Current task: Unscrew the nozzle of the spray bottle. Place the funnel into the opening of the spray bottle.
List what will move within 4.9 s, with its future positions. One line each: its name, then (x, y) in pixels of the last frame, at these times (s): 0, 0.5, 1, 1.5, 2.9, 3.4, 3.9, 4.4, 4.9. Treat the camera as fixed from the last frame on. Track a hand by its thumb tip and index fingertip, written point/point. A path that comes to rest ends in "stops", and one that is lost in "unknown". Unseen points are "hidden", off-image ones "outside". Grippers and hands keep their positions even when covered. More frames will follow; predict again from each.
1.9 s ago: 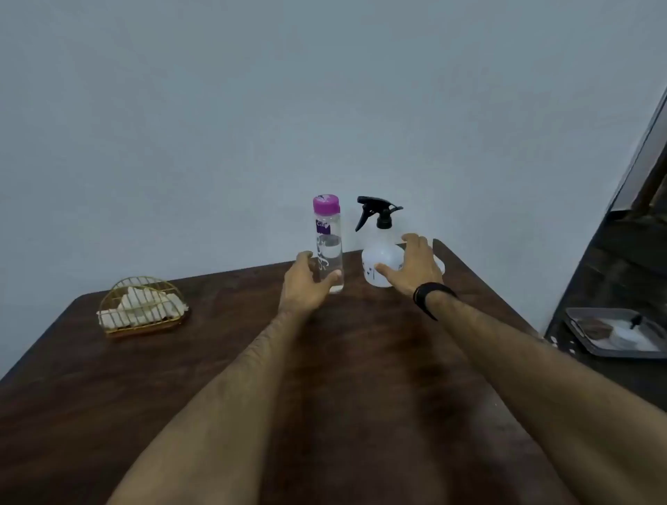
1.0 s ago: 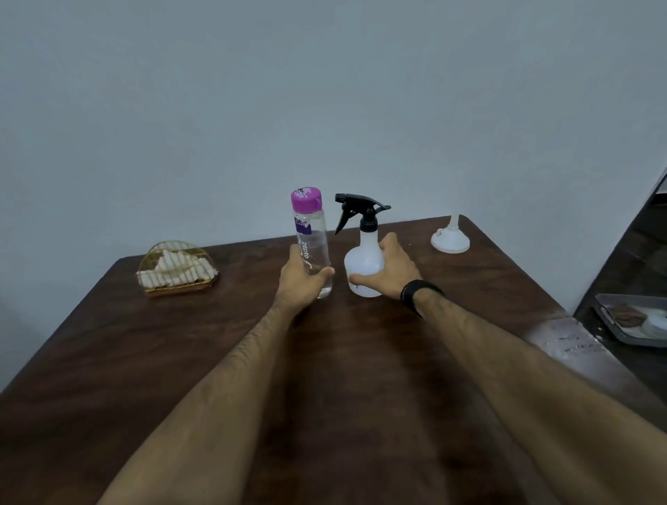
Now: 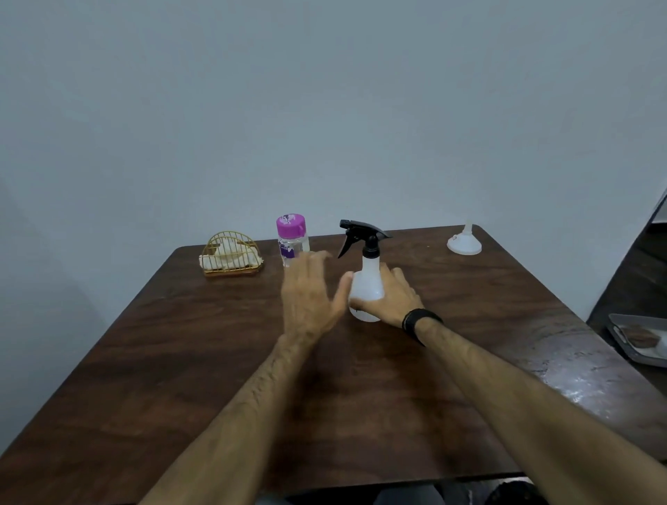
white spray bottle: (368, 292) (383, 296) (381, 298) (383, 299) (377, 291) (381, 298) (382, 297) (395, 301) (397, 291)
black spray nozzle with tube: (364, 233) (375, 236) (376, 238) (383, 244) (361, 110) (345, 273) (341, 320) (327, 320) (327, 320)
left hand: (348, 271)/(328, 257) (388, 249)/(381, 247) (386, 260)/(376, 269) (399, 261)/(389, 247) (365, 141)/(362, 142) (342, 274)/(329, 281) (338, 318)/(317, 307) (416, 277)/(401, 274) (409, 269)/(400, 270)
right hand: (348, 301)/(368, 271) (356, 303)/(378, 269) (359, 305)/(386, 278) (359, 306)/(385, 271) (354, 304)/(382, 273) (359, 311)/(387, 284) (360, 311)/(390, 284) (389, 319)/(394, 267) (445, 254)/(473, 241)

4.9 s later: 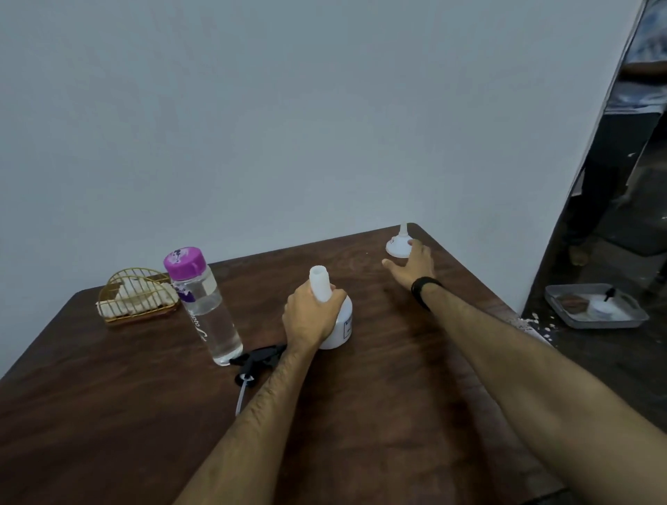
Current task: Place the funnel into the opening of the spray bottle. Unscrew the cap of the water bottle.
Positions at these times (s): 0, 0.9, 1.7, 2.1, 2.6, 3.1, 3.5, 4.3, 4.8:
clear water bottle: (210, 314) (210, 314) (210, 314) (210, 314) (210, 314) (210, 314) (210, 314) (204, 321) (213, 344)
purple bottle cap: (184, 262) (184, 262) (184, 262) (184, 262) (184, 262) (184, 262) (184, 262) (173, 275) (166, 285)
white spray bottle: (330, 315) (332, 313) (323, 335) (324, 334) (325, 334) (322, 340) (312, 342) (288, 357) (288, 357)
white plastic funnel: (400, 245) (367, 290) (317, 259) (296, 269) (281, 276) (291, 274) stops
left hand: (340, 289)/(331, 291) (338, 286)/(329, 290) (326, 308)/(318, 314) (326, 308)/(315, 311) (329, 303)/(316, 307) (324, 309)/(310, 312) (282, 308)/(263, 316) (200, 276)/(196, 260) (210, 292)/(196, 272)
right hand: (382, 262)/(409, 244) (362, 288)/(368, 281) (327, 264)/(310, 258) (324, 267)/(278, 264) (294, 304)/(271, 247) (282, 317)/(300, 254) (287, 310)/(295, 273) (168, 365)/(207, 297) (163, 338)/(171, 306)

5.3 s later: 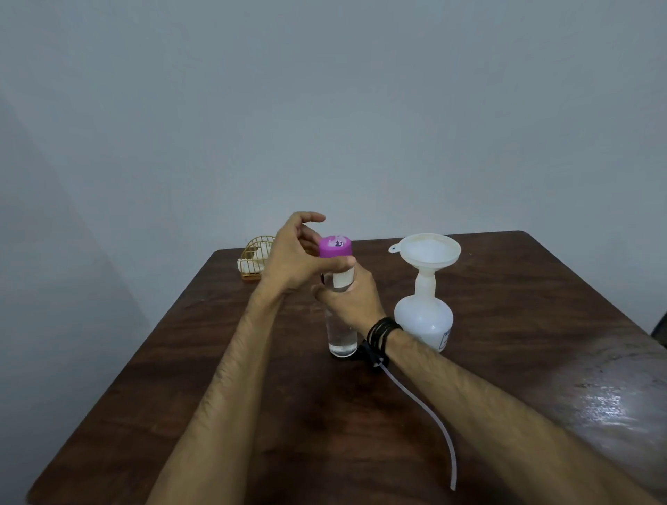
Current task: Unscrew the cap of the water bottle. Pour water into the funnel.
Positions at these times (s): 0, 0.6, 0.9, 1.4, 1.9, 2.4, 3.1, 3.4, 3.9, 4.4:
clear water bottle: (340, 305) (340, 307) (340, 306) (338, 303) (339, 305) (395, 299) (476, 318) (516, 269) (506, 235) (511, 224)
purple bottle cap: (335, 247) (334, 253) (332, 251) (284, 271) (303, 328) stops
white spray bottle: (423, 318) (423, 318) (423, 318) (423, 318) (423, 318) (423, 318) (423, 318) (440, 323) stops
left hand: (351, 259)/(324, 219) (364, 266)/(342, 231) (350, 264)/(340, 230) (300, 261)/(289, 277) (322, 333)/(297, 307) (383, 335)/(377, 326) (432, 312)/(399, 262) (453, 271)/(438, 252) (441, 273)/(439, 268) (440, 275)/(443, 276)
right hand: (315, 289)/(323, 271) (313, 296)/(315, 273) (313, 295)/(318, 272) (312, 295)/(320, 279) (311, 294)/(325, 279) (361, 286)/(373, 267) (444, 304)/(457, 272) (478, 262)/(492, 229) (482, 250)/(469, 216) (483, 237)/(461, 211)

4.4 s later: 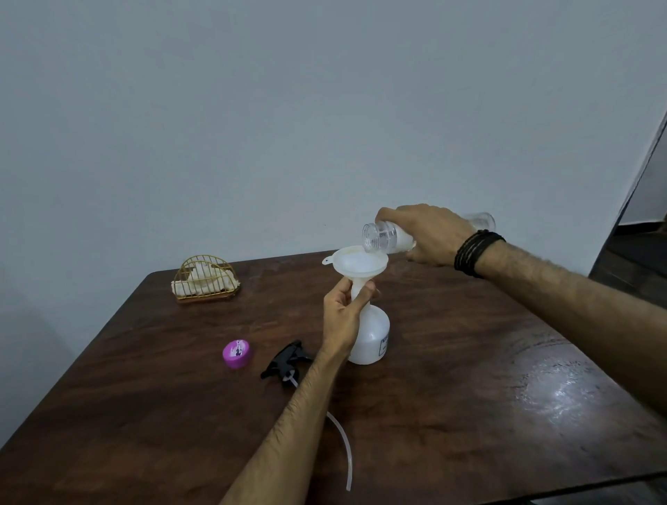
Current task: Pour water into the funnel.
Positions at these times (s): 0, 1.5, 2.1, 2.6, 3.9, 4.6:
clear water bottle: (427, 232) (431, 229) (433, 226) (434, 222) (434, 218) (434, 213)
right hand: (403, 246)/(382, 222) (411, 243)/(387, 219) (412, 241)/(387, 218) (414, 237)/(387, 216) (413, 233)/(386, 215) (411, 230)/(387, 211)

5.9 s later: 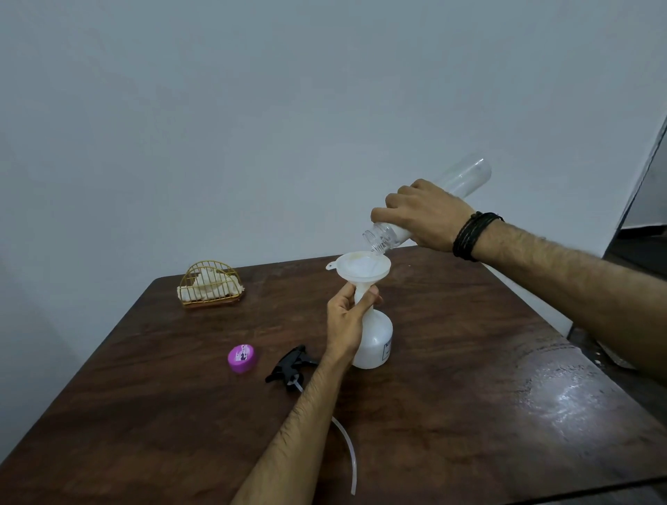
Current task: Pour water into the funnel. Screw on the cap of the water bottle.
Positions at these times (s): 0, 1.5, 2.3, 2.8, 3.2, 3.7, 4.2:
clear water bottle: (429, 204) (427, 271) (339, 341) (260, 351) (236, 341) (233, 335) (231, 337)
purple bottle cap: (242, 358) (242, 358) (243, 354) (224, 359) (180, 281) (201, 279) (193, 287)
left hand: (372, 287)/(377, 291) (380, 295)/(377, 288) (271, 358)/(246, 329) (239, 362)/(234, 345) (190, 267)/(200, 262) (232, 288)/(233, 266) (235, 297)/(223, 252)
right hand: (416, 216)/(385, 216) (384, 275)/(389, 239) (286, 344)/(307, 304) (208, 345)/(237, 306) (199, 338)/(222, 299) (199, 330)/(219, 290) (197, 330)/(217, 287)

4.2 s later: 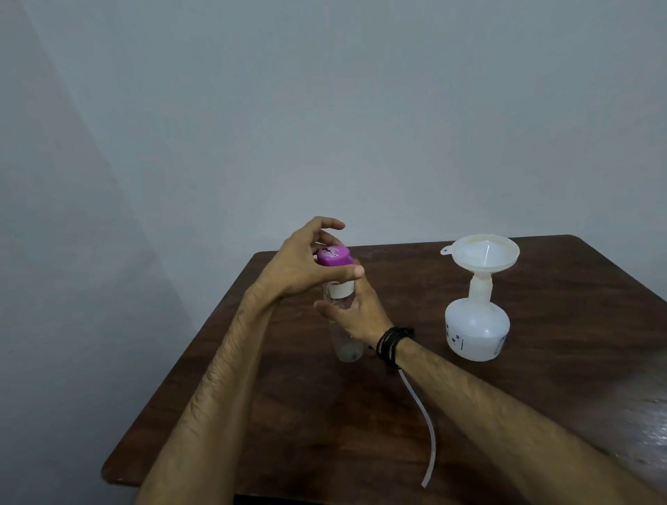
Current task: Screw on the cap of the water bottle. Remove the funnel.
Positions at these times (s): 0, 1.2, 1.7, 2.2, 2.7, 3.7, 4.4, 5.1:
clear water bottle: (344, 310) (345, 309) (344, 309) (345, 310) (344, 307) (359, 252) (363, 246) (363, 246)
purple bottle cap: (333, 256) (338, 256) (336, 256) (337, 260) (337, 259) (354, 213) (358, 206) (358, 206)
black spray nozzle with tube: (385, 347) (385, 347) (385, 347) (385, 347) (385, 347) (385, 347) (385, 347) (410, 345)
left hand: (361, 271)/(344, 228) (340, 260)/(320, 237) (340, 259)/(323, 240) (355, 272)/(347, 258) (359, 291)/(347, 265) (374, 272)/(355, 252) (364, 282)/(340, 271) (389, 325)/(375, 307)
right hand: (314, 300)/(332, 261) (319, 302)/(337, 272) (319, 305)/(340, 276) (321, 311)/(340, 281) (326, 319)/(338, 282) (344, 346)/(369, 308) (343, 347)/(368, 309) (408, 357)/(405, 332)

